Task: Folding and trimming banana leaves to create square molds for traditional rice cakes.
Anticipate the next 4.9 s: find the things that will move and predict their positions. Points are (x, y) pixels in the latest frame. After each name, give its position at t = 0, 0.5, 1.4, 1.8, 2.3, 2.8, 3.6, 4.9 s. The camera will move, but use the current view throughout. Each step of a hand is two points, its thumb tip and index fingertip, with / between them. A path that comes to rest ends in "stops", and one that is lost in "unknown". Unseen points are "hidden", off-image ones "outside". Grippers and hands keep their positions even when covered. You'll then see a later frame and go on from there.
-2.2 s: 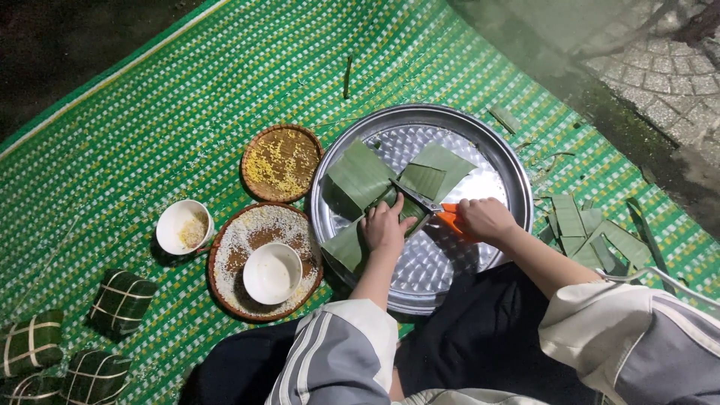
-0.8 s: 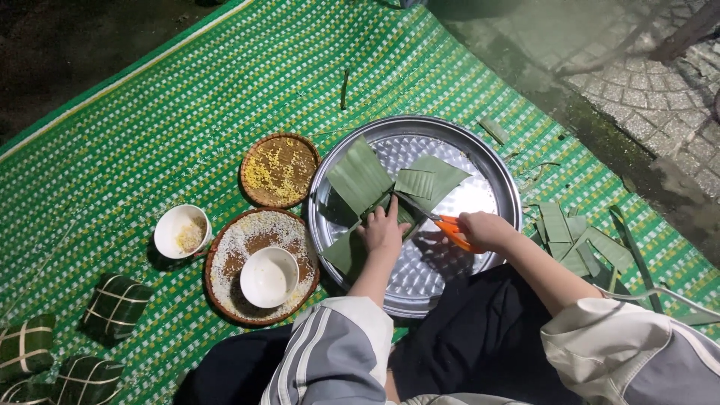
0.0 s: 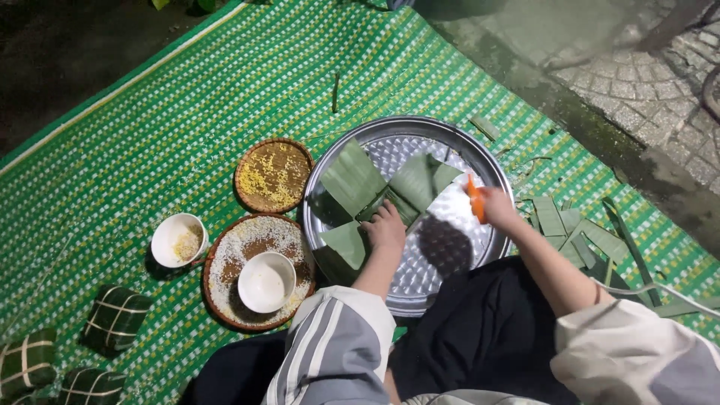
orange-handled scissors: (474, 196) (629, 277) (570, 242) stops
left hand: (405, 227)/(384, 201) (395, 221)/(389, 199) (386, 218)/(387, 218) (413, 223)/(396, 217) (407, 216)/(396, 218) (404, 212)/(397, 214) (404, 199)/(387, 200) (381, 208)/(370, 213)
right hand: (475, 199)/(477, 196) (621, 265)/(620, 304) (444, 217)/(409, 191) (438, 191)/(437, 186) (407, 199)/(416, 193) (403, 212)/(414, 216) (412, 219)/(411, 222) (401, 228)/(403, 227)

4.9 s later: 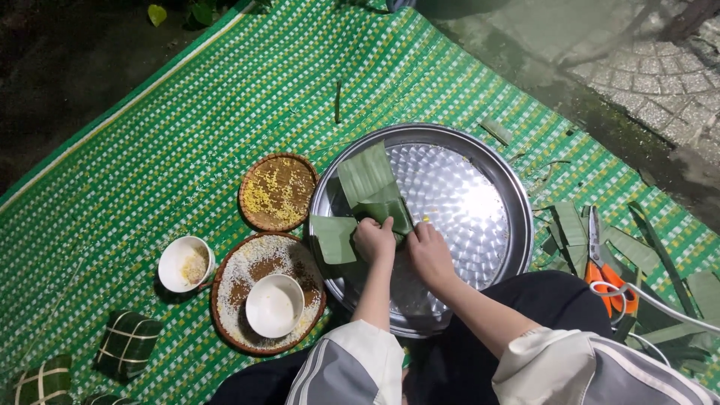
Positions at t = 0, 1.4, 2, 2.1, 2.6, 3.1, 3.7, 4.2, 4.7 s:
orange-handled scissors: (600, 268) (600, 268) (597, 245) (598, 249) (601, 255) (538, 216) (424, 228) (416, 233) (407, 233)
banana leaf parcel in square mold: (378, 222) (394, 219) (373, 220) (374, 218) (368, 218) (367, 214) (362, 219) stops
left hand: (389, 221)/(378, 227) (395, 230)/(396, 216) (411, 229)/(376, 205) (404, 229)/(374, 205) (394, 237)/(369, 208) (397, 228)/(365, 205) stops
right hand: (411, 243)/(414, 240) (424, 241)/(423, 244) (592, 256)/(615, 261) (600, 271)/(617, 280) (612, 283)/(628, 292) (532, 219)/(548, 183) (442, 252)/(456, 216) (432, 257)/(448, 225) (424, 251)/(441, 224)

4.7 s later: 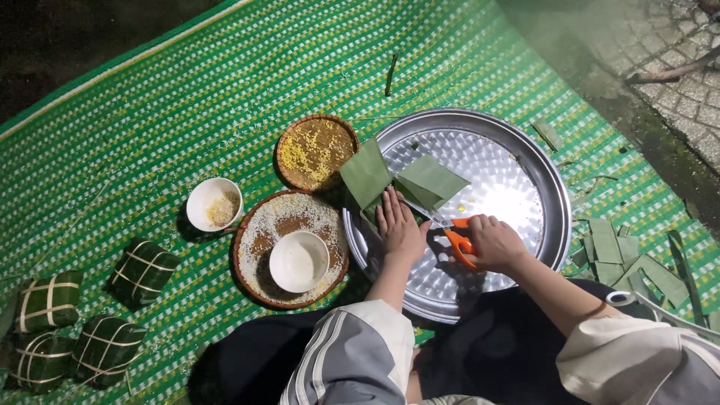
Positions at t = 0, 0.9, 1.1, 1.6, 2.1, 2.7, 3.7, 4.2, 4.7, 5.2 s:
orange-handled scissors: (447, 228) (439, 221) (442, 221) (442, 220) (442, 217) (444, 214) (625, 312) (631, 280) stops
left hand: (431, 222)/(398, 196) (433, 225)/(401, 199) (432, 225)/(400, 196) (433, 224)/(402, 200) (432, 225)/(400, 198) (430, 226)/(399, 196) (412, 221)/(398, 194) (407, 220)/(405, 205) (399, 246)/(411, 211) (419, 232)/(409, 232)
right hand: (454, 251)/(474, 227) (460, 250)/(471, 222) (466, 246)/(472, 223) (460, 246)/(472, 220) (461, 238)/(470, 214) (468, 235)/(472, 215) (635, 345)/(646, 359) (503, 244)/(510, 189) (467, 222)/(454, 223) (440, 198)/(442, 194)

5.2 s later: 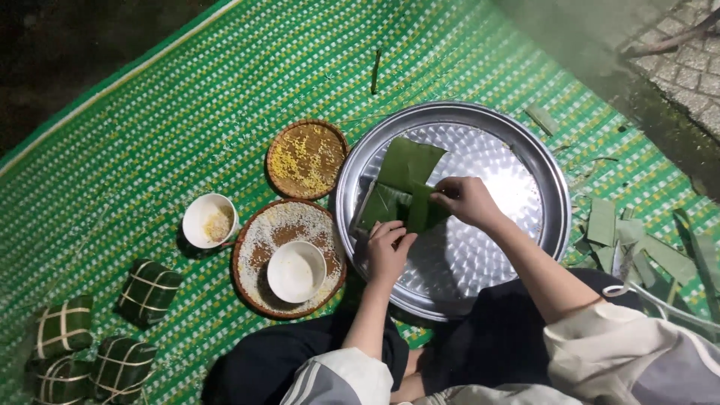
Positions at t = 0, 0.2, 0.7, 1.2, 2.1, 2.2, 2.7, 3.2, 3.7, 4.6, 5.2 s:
orange-handled scissors: (622, 264) (622, 264) (622, 264) (622, 264) (622, 264) (622, 264) (640, 252) (640, 262) (705, 302) (490, 237) (476, 230)
banana leaf parcel in square mold: (391, 207) (395, 210) (396, 212) (397, 206) (429, 226) (435, 224) (423, 222) (426, 223) (426, 222) (421, 214) (421, 216)
left hand: (417, 235)/(407, 235) (416, 232)/(407, 221) (427, 237)/(418, 232) (409, 225)/(399, 223) (429, 239)/(434, 226) (431, 240)/(429, 225) (449, 244)/(420, 216) (450, 250)/(439, 215) (455, 239)/(428, 206) (452, 233)/(418, 202) (452, 229)/(411, 203)
right hand: (435, 199)/(437, 195) (446, 199)/(448, 198) (441, 192)/(444, 194) (445, 186)/(446, 178) (447, 247)/(468, 257) (472, 259)/(488, 252) (631, 289)/(635, 293) (650, 327)/(656, 333) (700, 320)/(700, 318) (496, 263)/(514, 227) (487, 255)/(501, 221)

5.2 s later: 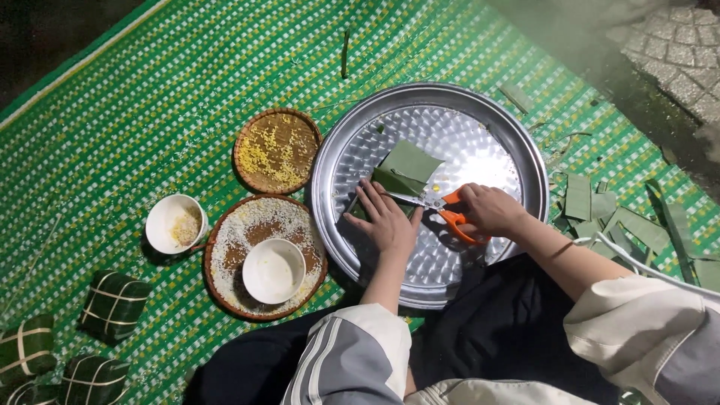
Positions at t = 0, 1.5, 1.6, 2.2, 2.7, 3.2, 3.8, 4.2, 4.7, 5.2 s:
orange-handled scissors: (441, 207) (426, 194) (423, 190) (445, 175) (652, 245) (626, 256) (619, 253) stops
banana leaf parcel in square mold: (386, 197) (385, 197) (384, 197) (388, 194) (403, 213) (405, 233) (398, 233) (387, 228) (385, 223) (386, 221)
left hand: (418, 209)/(375, 183) (419, 203)/(375, 182) (418, 205)/(376, 182) (419, 208)/(376, 183) (417, 223)/(395, 194) (412, 235)/(414, 220) (427, 251)/(422, 220) (415, 270)/(413, 225) (420, 243)/(413, 242) (418, 236)/(415, 231)
right hand: (453, 233)/(466, 198) (442, 213)/(456, 191) (440, 211)/(450, 189) (463, 194)/(473, 180) (645, 237)/(623, 265) (615, 279)/(639, 295) (543, 217)/(517, 195) (446, 243)/(450, 234) (426, 224)/(437, 219) (432, 208)/(441, 208)

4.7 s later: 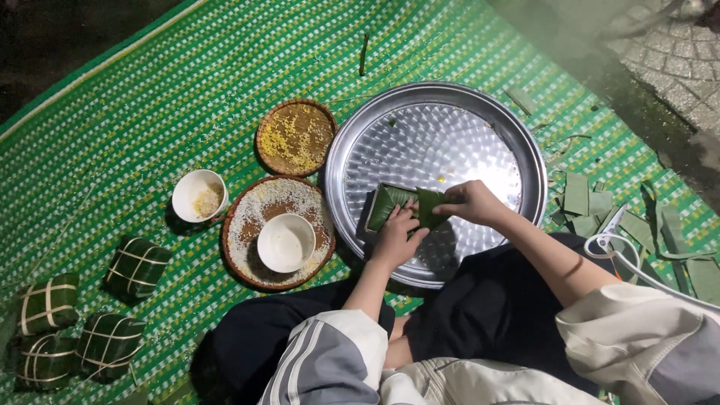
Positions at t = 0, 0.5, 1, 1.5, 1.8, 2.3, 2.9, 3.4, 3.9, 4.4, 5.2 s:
banana leaf parcel in square mold: (396, 211) (396, 212) (395, 213) (397, 210) (399, 213) (396, 213) (392, 217) (403, 221) (413, 218) (408, 209) (420, 207)
left hand: (428, 232)/(422, 231) (426, 225)/(424, 220) (429, 229)/(424, 226) (421, 221)/(410, 222) (418, 223)/(414, 223) (425, 221)/(418, 224) (414, 214)/(412, 218) (407, 216)/(399, 215) (411, 218)/(399, 197) (447, 251)/(417, 211) (425, 204)/(411, 177)
right hand: (435, 213)/(446, 210) (441, 203)/(450, 204) (436, 185)/(447, 188) (439, 211)/(432, 188) (426, 204)/(430, 207) (428, 204)/(420, 199) (411, 195)/(418, 200) (394, 204)/(392, 197) (412, 198)/(413, 191) (414, 195)/(419, 184) (603, 256)/(620, 264)

